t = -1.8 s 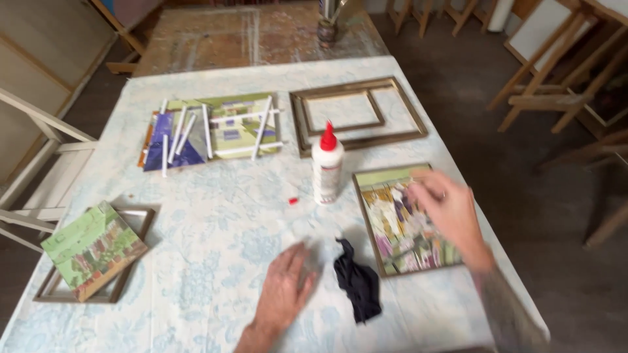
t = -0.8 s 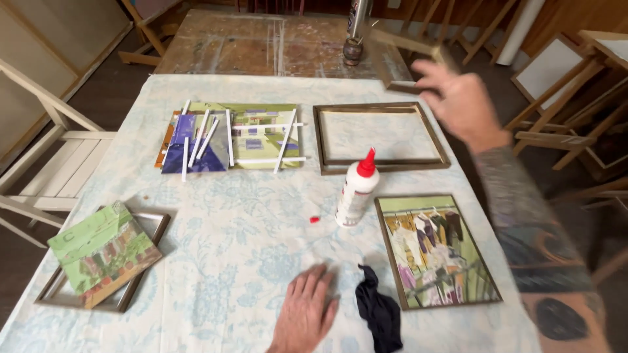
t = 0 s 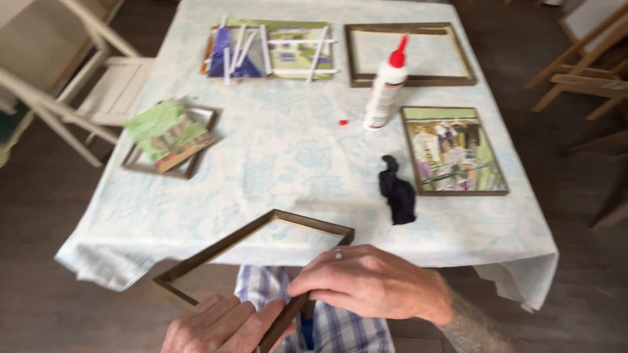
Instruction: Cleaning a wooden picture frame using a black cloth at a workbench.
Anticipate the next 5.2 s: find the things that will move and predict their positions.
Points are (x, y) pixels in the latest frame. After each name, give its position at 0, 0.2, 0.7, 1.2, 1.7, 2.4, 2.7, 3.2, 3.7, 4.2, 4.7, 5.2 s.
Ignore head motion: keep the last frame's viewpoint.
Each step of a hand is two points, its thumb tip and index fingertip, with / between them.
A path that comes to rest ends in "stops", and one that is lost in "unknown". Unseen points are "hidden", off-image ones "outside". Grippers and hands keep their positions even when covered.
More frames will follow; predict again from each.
small wooden picture frame: (257, 279) (226, 314) (265, 279) (282, 201) (289, 185) stops
black cloth: (397, 193) (401, 191) (416, 195) (409, 225) (343, 202) (347, 212) (330, 227) (324, 252) (326, 260) (342, 252) (344, 249) (334, 244)
left hand: (290, 323)/(281, 299) outside/(236, 335) (221, 299)/(228, 293) (309, 245)/(317, 236) (325, 250)/(312, 237) (326, 256)/(309, 248) (326, 255)/(308, 245) (325, 254)/(308, 241) (326, 256)/(309, 244) (326, 252)/(309, 246) stops
right hand: (310, 299)/(291, 286) (379, 197)/(387, 167) (412, 197)/(418, 177) (400, 208)/(398, 201) (327, 189)/(321, 183) (331, 192)/(327, 185) (322, 210)/(317, 206) (319, 239)/(307, 227) (326, 251)/(319, 243) (325, 235)/(326, 228) (324, 233)/(328, 226) (324, 233)/(320, 228)

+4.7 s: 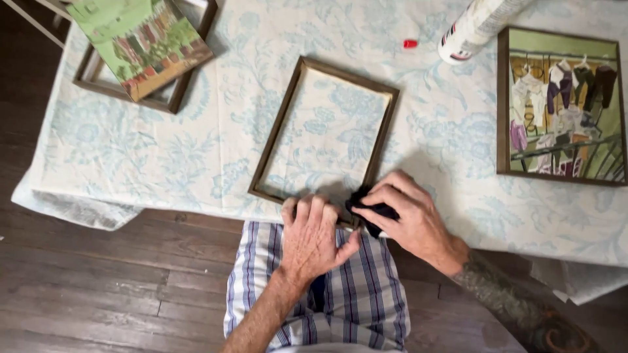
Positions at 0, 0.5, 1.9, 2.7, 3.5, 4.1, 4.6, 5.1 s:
small wooden picture frame: (325, 141) (324, 142) (324, 145) (324, 146) (321, 144) (322, 145) (326, 172) (360, 199)
black cloth: (369, 209) (359, 203) (385, 110) (377, 144) (392, 110) (372, 143) (389, 215) (311, 322)
left hand: (357, 232)/(334, 217) (361, 232)/(334, 219) (361, 231)/(332, 222) (363, 231)/(335, 221) (361, 230)/(332, 219) (352, 236)/(332, 219) (346, 237)/(331, 235) (345, 268)/(336, 273)
right hand: (358, 211)/(364, 201) (359, 213)/(355, 208) (394, 114)/(385, 105) (379, 155)/(376, 139) (395, 112)/(389, 99) (386, 145)/(374, 130) (375, 204)/(375, 185) (342, 313)/(338, 308)

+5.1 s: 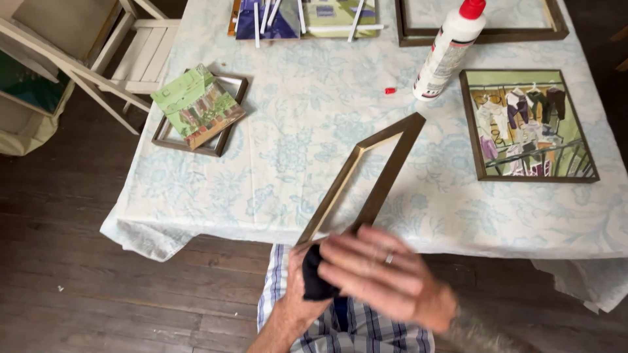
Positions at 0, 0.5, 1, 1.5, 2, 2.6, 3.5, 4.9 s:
small wooden picture frame: (355, 198) (349, 210) (347, 222) (339, 216) (336, 222) (333, 235) (323, 231) (311, 234)
black cloth: (319, 273) (316, 274) (368, 203) (361, 210) (374, 177) (406, 145) (332, 230) (385, 162)
left hand: (348, 252)/(343, 259) (344, 278)/(332, 289) (347, 277)/(335, 285) (345, 267)/(329, 273) (344, 273)/(330, 264) (323, 292)/(314, 284) (320, 286)/(310, 278) (312, 283)/(284, 284)
right hand: (342, 268)/(336, 258) (355, 275)/(344, 250) (377, 241)/(367, 220) (360, 247)/(352, 235) (381, 214)/(364, 202) (393, 186)/(385, 186) (351, 234)/(347, 221) (363, 203)/(354, 187)

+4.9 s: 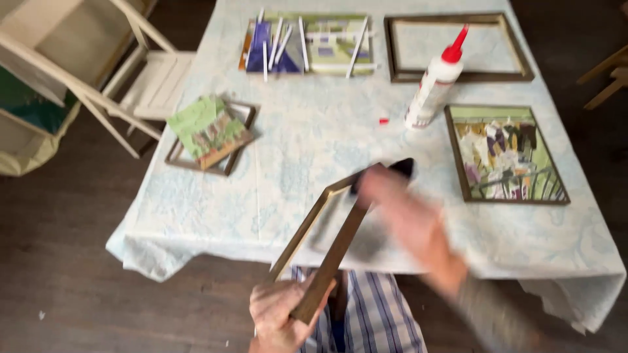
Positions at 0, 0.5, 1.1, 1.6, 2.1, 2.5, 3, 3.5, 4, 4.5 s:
small wooden picture frame: (322, 240) (327, 234) (331, 236) (338, 234) (334, 236) (334, 234) (357, 203) (354, 186) stops
black cloth: (388, 176) (354, 231) (432, 211) (415, 224) (397, 238) (394, 246) (378, 173) (372, 173) (338, 204) (386, 155)
left hand: (323, 286)/(298, 286) (326, 287)/(318, 294) (331, 288)/(319, 275) (336, 289)/(324, 274) (336, 290)/(321, 278) (333, 290)/(317, 279) (341, 249)/(337, 247) (345, 224)/(337, 210) (339, 228)/(333, 239) (341, 227)/(343, 233)
right hand: (368, 213)/(360, 198) (361, 244)/(350, 228) (439, 188)/(434, 168) (357, 266)/(348, 242) (380, 223)/(396, 185) (382, 231)/(388, 201) (387, 174)/(376, 166) (367, 183)/(357, 167) (349, 220)/(329, 206) (369, 195)/(349, 176)

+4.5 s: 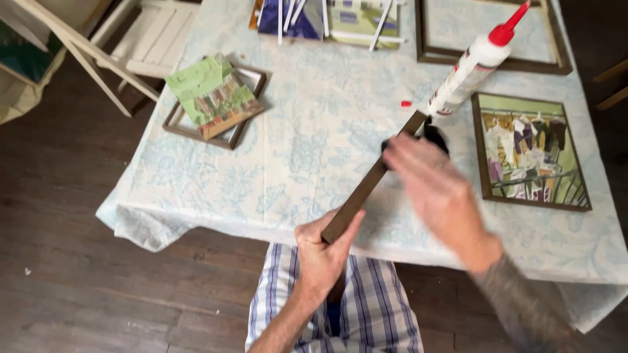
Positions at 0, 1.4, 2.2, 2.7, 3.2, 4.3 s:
small wooden picture frame: (373, 178) (369, 176) (362, 176) (359, 179) (342, 179) (337, 172)
black cloth: (417, 144) (380, 178) (426, 181) (418, 200) (422, 222) (398, 237)
left hand: (356, 218)/(356, 224) (351, 220)/(345, 223) (323, 208)/(316, 207) (406, 231)/(385, 194) (379, 251)/(356, 236) (382, 243)/(359, 200)
right hand: (392, 186)/(374, 165) (359, 213)/(340, 194) (450, 130)/(447, 119) (427, 203)/(405, 188) (418, 195)/(418, 184) (382, 224)/(376, 220)

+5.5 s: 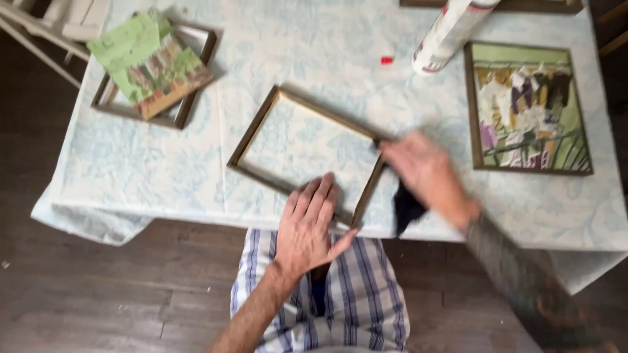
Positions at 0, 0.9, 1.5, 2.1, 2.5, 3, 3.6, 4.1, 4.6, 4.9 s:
black cloth: (404, 194) (413, 168) (389, 142) (382, 162) (365, 182) (367, 189) (362, 217) (411, 282) (417, 291) (419, 292)
left hand: (359, 233)/(337, 187) (362, 231)/(339, 188) (360, 227)/(337, 184) (361, 231)/(339, 187) (360, 230)/(337, 186) (351, 224)/(340, 182) (346, 223)/(341, 182) (332, 227)/(357, 214) (384, 205)/(384, 158) (392, 163)/(391, 126)
right hand: (378, 169)/(374, 164) (400, 140)/(393, 136) (391, 153)/(377, 152) (389, 181)/(376, 174) (381, 209)/(363, 199) (372, 217)/(364, 212) (362, 245)/(353, 241) (404, 273)/(400, 269) (414, 281)/(413, 272) (430, 280)/(431, 270)

